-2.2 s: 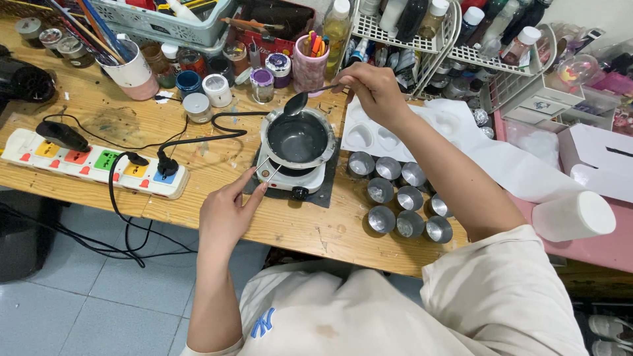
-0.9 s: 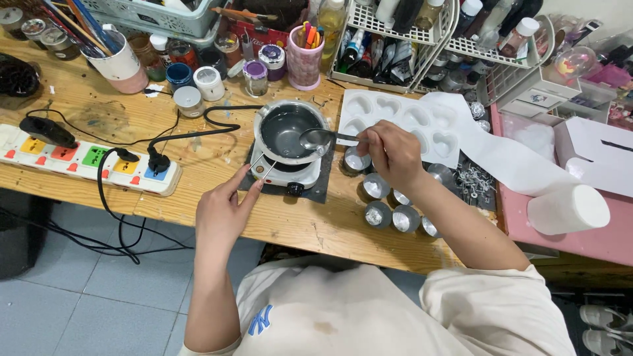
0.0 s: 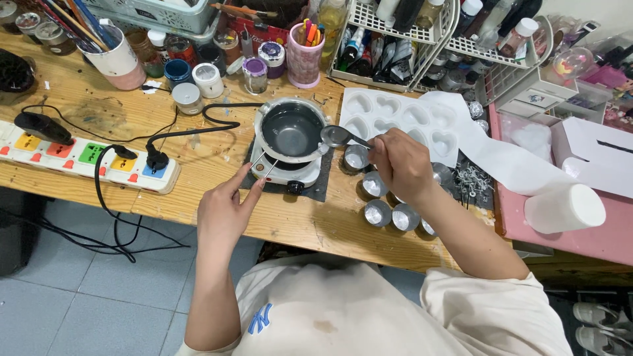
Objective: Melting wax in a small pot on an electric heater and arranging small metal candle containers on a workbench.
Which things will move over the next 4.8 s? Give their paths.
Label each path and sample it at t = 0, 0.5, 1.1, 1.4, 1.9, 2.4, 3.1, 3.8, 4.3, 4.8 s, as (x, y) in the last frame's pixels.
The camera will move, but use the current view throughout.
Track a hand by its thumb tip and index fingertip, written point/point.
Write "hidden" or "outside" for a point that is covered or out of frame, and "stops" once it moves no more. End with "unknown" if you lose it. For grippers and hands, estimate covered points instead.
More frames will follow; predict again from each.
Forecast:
metal spoon: (354, 139) (343, 134) (355, 137) (356, 137) (351, 136) (354, 121) (350, 129) (363, 119) (359, 171) (357, 167)
right hand: (373, 141)/(375, 146) (373, 121)/(369, 132) (377, 129)/(376, 133) (375, 127)/(376, 137) (383, 118)/(377, 133) (395, 98)/(386, 112) (364, 108)/(368, 118) (399, 124)/(398, 120) (380, 199)/(388, 191) (375, 195)/(382, 187)

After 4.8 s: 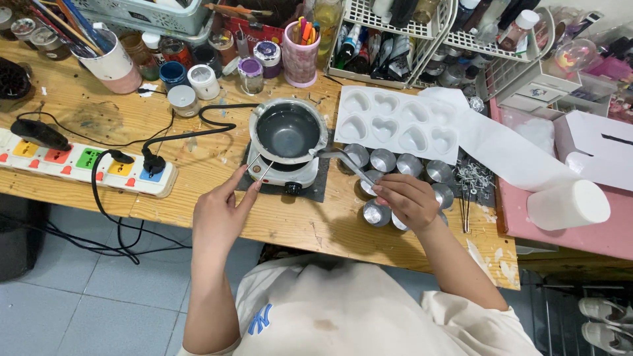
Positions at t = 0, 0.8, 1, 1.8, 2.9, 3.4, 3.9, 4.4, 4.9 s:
metal spoon: (352, 165) (304, 122) (294, 130) (309, 120) (289, 119) (292, 118) (300, 112) (303, 132) (293, 120)
right hand: (372, 193)/(378, 185) (317, 123)/(320, 120) (311, 123)/(307, 121) (315, 105)/(317, 111) (306, 107)/(304, 109) (307, 114)/(312, 112) (308, 112)/(318, 111) (314, 114)/(315, 120) (309, 119)/(307, 117)

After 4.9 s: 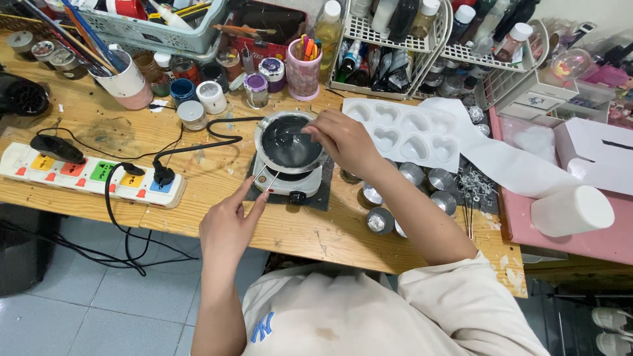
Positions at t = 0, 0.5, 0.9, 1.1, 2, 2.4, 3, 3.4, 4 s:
metal spoon: (296, 133) (303, 128) (311, 143) (312, 134) (319, 135) (322, 139) (325, 125) (319, 152) (326, 141)
right hand: (311, 132)/(309, 130) (311, 131)/(320, 128) (318, 130)/(319, 132) (319, 128)/(324, 127) (332, 127)/(331, 127) (333, 126)/(330, 133) (349, 116)/(343, 118) (328, 139)/(331, 147) (340, 135)/(345, 138)

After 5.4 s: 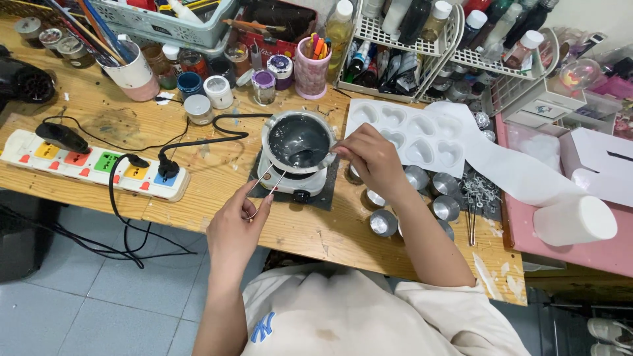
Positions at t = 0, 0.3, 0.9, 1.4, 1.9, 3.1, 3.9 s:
metal spoon: (322, 152) (328, 128) (309, 135) (318, 108) (279, 107) (328, 162) (334, 168)
left hand: (272, 201)/(255, 184) (272, 201)/(256, 181) (275, 202)/(259, 183) (276, 202)/(261, 184) (276, 203)/(261, 182) (274, 203)/(254, 181) (307, 256)/(304, 234)
right hand: (336, 153)/(336, 148) (338, 131)/(345, 129) (310, 120)/(311, 121) (314, 69)/(326, 75) (263, 71)/(278, 76) (340, 195)/(336, 172) (513, 319)/(531, 303)

